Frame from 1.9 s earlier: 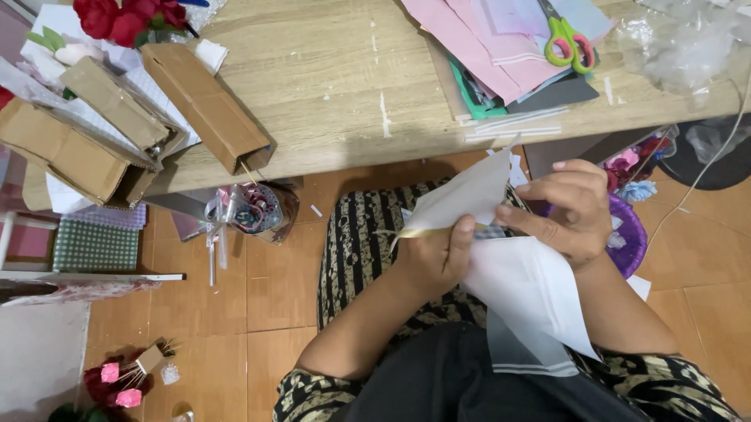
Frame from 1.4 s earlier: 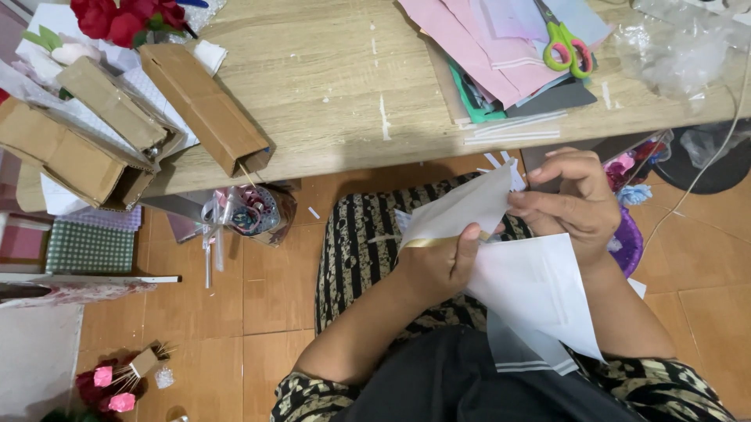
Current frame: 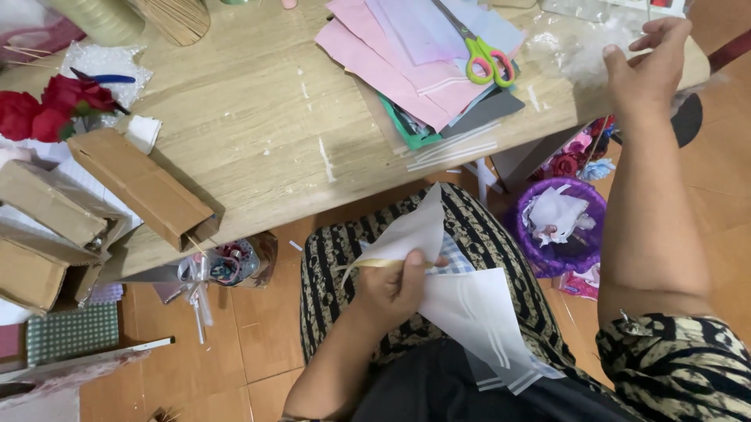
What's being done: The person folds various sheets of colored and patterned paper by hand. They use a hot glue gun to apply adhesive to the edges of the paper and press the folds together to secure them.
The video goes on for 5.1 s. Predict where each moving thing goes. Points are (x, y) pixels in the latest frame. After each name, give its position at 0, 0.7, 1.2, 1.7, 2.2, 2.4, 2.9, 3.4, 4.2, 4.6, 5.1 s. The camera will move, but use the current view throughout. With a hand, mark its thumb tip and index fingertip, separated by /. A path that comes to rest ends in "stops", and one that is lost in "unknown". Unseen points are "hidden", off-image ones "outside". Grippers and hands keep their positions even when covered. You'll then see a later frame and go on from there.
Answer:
green and pink scissors: (479, 49) (479, 49) (478, 48) (477, 47) (493, 31) outside (445, 56) (431, 92) stops
lilac sheet with gold edge: (411, 232) (439, 221) (426, 45) (431, 63) stops
blue checked sheet with white back: (475, 307) (470, 325) (482, 255) (470, 186) (461, 177) (455, 199) (452, 224) (381, 213) (327, 321) (338, 341) (355, 321)
light blue translucent sheet: (510, 369) (502, 386) (480, 308) (469, 237) (465, 224) (458, 251) (450, 274) (424, 292) (202, 386) (213, 392) (287, 388)
pink translucent sheet: hidden hidden hidden (344, 207) (344, 209) (337, 223) (326, 240) (342, 265) (206, 285) (219, 300) (278, 316)
lilac sheet with gold edge: hidden hidden (428, 294) (427, 263) (426, 260) (421, 270) (417, 285) (430, 345) (317, 404) outside (286, 389)
left hand: (419, 256)/(442, 258) (439, 267)/(452, 271) (463, 215)/(449, 167) (462, 153)/(441, 109) (453, 147)/(431, 109) (444, 168)/(420, 131) (439, 184)/(417, 148) (280, 205)/(259, 179) (236, 228)/(238, 197) (240, 229)/(240, 210) (230, 291)/(304, 212)
right hand: (613, 45)/(648, 32) (460, 192)/(455, 180) (465, 24)/(468, 23) (483, 62)/(489, 56) (501, 46)/(506, 34) (528, 26)/(525, 9) (461, 79)/(453, 72) (504, 160)/(467, 138) (513, 315)/(403, 255) (381, 299)/(367, 253) (413, 234)/(425, 180)

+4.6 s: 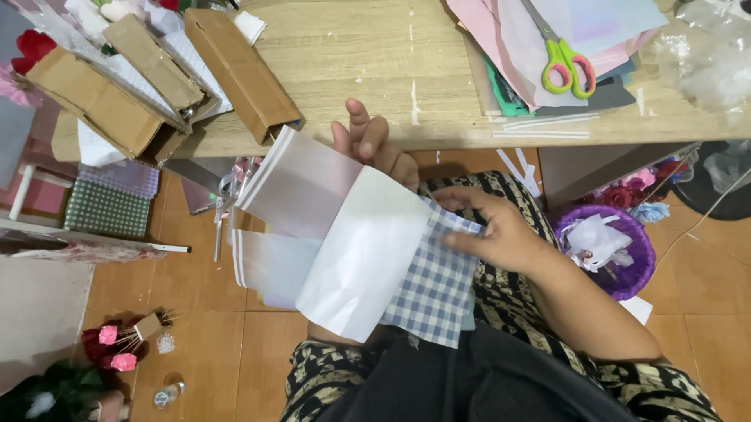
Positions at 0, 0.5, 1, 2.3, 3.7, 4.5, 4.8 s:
blue checked sheet with white back: (393, 260) (420, 243) (508, 148) (480, 232) (498, 236) (492, 235) (499, 230)
light blue translucent sheet: (276, 263) (351, 274) hidden (481, 198) (471, 203) (467, 174) (477, 181)
pink translucent sheet: (303, 184) (361, 209) (462, 192) (465, 134) (452, 147) (431, 148) (434, 149)
lilac sheet with gold edge: (279, 299) (339, 283) (395, 268) (436, 165) (404, 160) (406, 175) (419, 167)
left hand: (338, 127)/(353, 102) (331, 168)/(412, 122) (483, 224)/(486, 170) (471, 188)/(484, 165) (442, 185)/(449, 183) (466, 199)/(471, 161) (476, 206)/(465, 195)
right hand: (440, 238)/(438, 193) (491, 186)/(528, 132) (499, 176)/(505, 147) (498, 176)/(496, 161) (514, 171)/(513, 169) (506, 175)/(507, 177) (519, 170)/(518, 171)

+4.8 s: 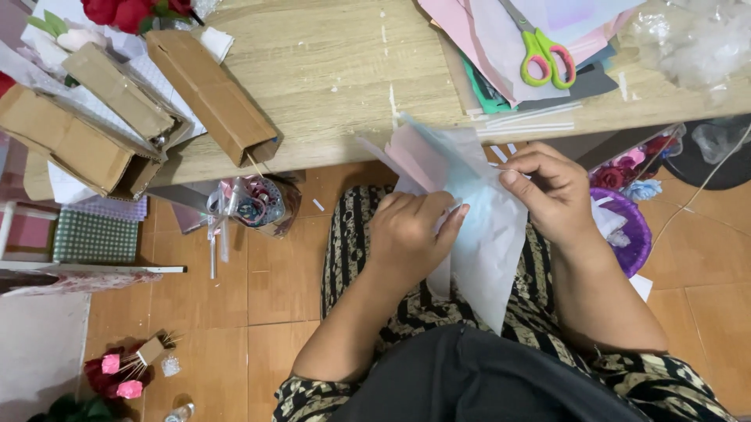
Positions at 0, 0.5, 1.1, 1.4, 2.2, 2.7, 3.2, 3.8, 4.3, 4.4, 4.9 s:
blue checked sheet with white back: (487, 234) (506, 234) (538, 220) (553, 217) (566, 223) (578, 196) (562, 200) (493, 240) (486, 199) (484, 206) (478, 197)
light blue translucent sheet: (460, 188) (473, 190) (494, 188) (503, 191) (508, 200) (452, 196) (441, 165) (431, 204) (432, 200) (431, 199) (427, 192)
pink translucent sheet: (413, 158) (421, 168) (428, 178) (434, 186) (435, 210) (400, 234) (375, 162) (376, 212) (371, 194) (370, 193) (366, 180)
lilac sheet with gold edge: (399, 178) (371, 170) (366, 185) (371, 181) (364, 201) (336, 183) (419, 259) hidden hidden hidden hidden
left hand: (461, 213)/(450, 203) (459, 217)/(444, 216) (452, 223)/(432, 233) (453, 227)/(431, 238) (429, 245)/(420, 254) (386, 240)/(377, 231) (416, 195)/(373, 190) (397, 211)/(355, 198) (400, 215)/(358, 205) (397, 214)/(357, 204) (396, 208)/(359, 204)
right hand: (502, 171)/(501, 172) (523, 162)/(520, 164) (562, 151)/(561, 159) (579, 146)/(579, 154) (610, 136)/(607, 147) (651, 120)/(642, 127) (596, 124)/(594, 144) (480, 231)/(487, 174) (483, 188)/(485, 181) (484, 187)/(483, 171) (481, 181)/(479, 177)

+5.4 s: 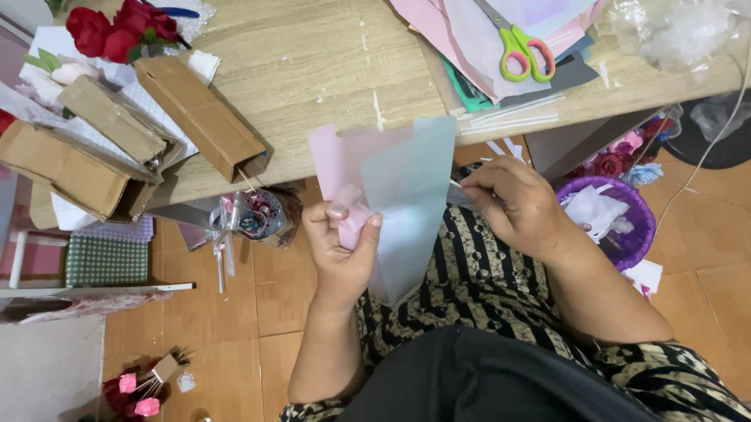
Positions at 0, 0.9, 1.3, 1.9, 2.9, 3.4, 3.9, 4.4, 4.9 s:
blue checked sheet with white back: (460, 196) (476, 247) (466, 216) (491, 194) (545, 215) (548, 209) (578, 2) outside outside
light blue translucent sheet: (408, 199) (412, 227) (403, 217) (348, 197) (310, 249) (338, 223) (323, 198) (398, 144) (428, 93)
pink translucent sheet: (346, 188) (366, 173) (343, 182) (305, 221) (279, 169) (314, 124) (301, 101) hidden hidden
lilac sheet with gold edge: hidden (414, 140) (404, 154) (390, 173) (359, 266) (383, 248) (370, 224) (452, 173) (484, 126)
left hand: (376, 218)/(340, 220) (375, 230)/(343, 219) (366, 221)/(334, 210) (317, 214)/(279, 204) (294, 217)/(282, 184) (317, 186)/(311, 144) (316, 161)/(319, 133) (382, 99)/(381, 65) (413, 70)/(412, 44)
right hand: (465, 184)/(462, 181) (476, 195)/(459, 192) (476, 198)/(466, 199) (541, 171)/(546, 175) (641, 134)/(654, 131) (584, 133)/(557, 128) (605, 8)/outside (539, 53)/(541, 32) (548, 58)/(561, 10)

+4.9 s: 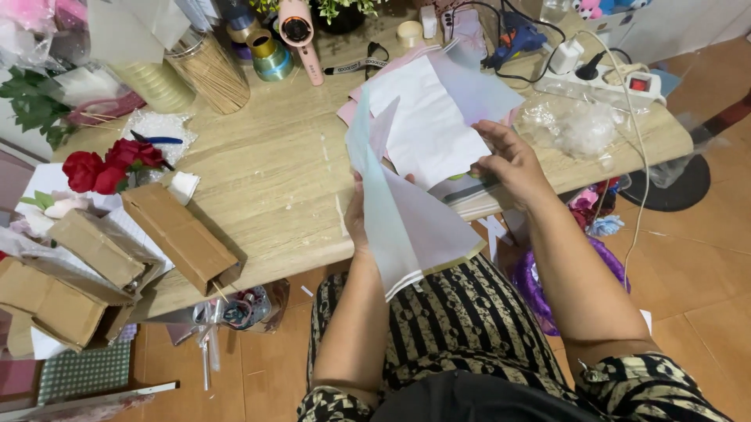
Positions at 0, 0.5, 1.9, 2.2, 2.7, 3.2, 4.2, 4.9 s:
blue checked sheet with white back: (425, 121) (384, 157) stops
light blue translucent sheet: (379, 199) (380, 198) (392, 187) (381, 193) (438, 193) (477, 244) (483, 300) (483, 275)
pink translucent sheet: hidden hidden hidden hidden (370, 171) (440, 229) (402, 296) (400, 312)
lilac sheet with gold edge: (432, 223) (433, 221) (447, 201) (442, 208) (422, 237) (399, 247) (329, 277) (323, 265)
left hand: (364, 183)/(360, 162) (365, 182)/(358, 164) (359, 188)/(352, 178) (365, 187)/(354, 177) (410, 197)/(370, 182) (455, 268)/(432, 269) (384, 321)/(380, 340) (380, 331)/(374, 342)
right hand: (479, 159)/(481, 122) (460, 160)/(487, 109) (467, 125)/(483, 113) (470, 111)/(490, 91) (488, 157)/(493, 132) (466, 252)/(492, 225) (499, 263)/(506, 258) (484, 227)/(486, 228)

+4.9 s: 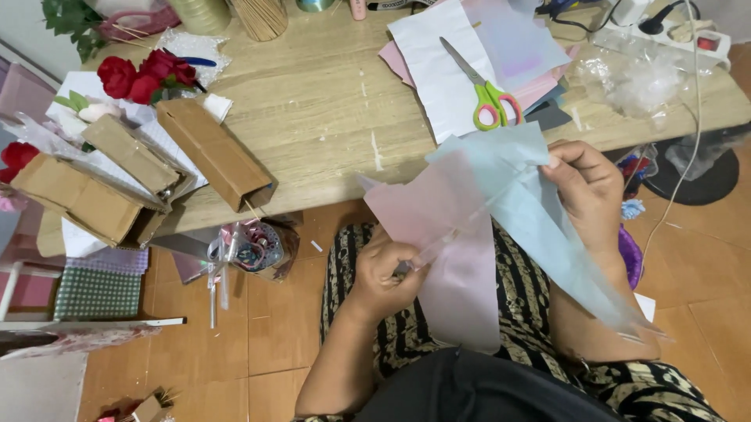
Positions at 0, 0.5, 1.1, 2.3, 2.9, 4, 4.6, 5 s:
light blue translucent sheet: (534, 211) (590, 183) (583, 193) (397, 206) (409, 222) (491, 228) (443, 298) (451, 267)
pink translucent sheet: (444, 240) (399, 230) (381, 211) (333, 172) (394, 191) (362, 262) (421, 226) (418, 337)
lilac sheet with gold edge: (370, 185) (345, 191) (313, 200) (309, 225) (342, 231) (288, 209) hidden hidden
left hand: (421, 257)/(415, 266) (403, 270)/(387, 278) (375, 225)/(358, 197) (361, 215)/(359, 247) (397, 225)/(395, 256) (336, 238)/(329, 257) (398, 244)/(403, 282) (437, 265)/(427, 284)
right hand: (544, 161)/(545, 162) (611, 134)/(583, 112) (589, 136)/(570, 127) (464, 234)/(470, 207) (417, 231)/(423, 223) (512, 177)/(511, 185) (423, 238)/(422, 255) (433, 226)/(438, 234)

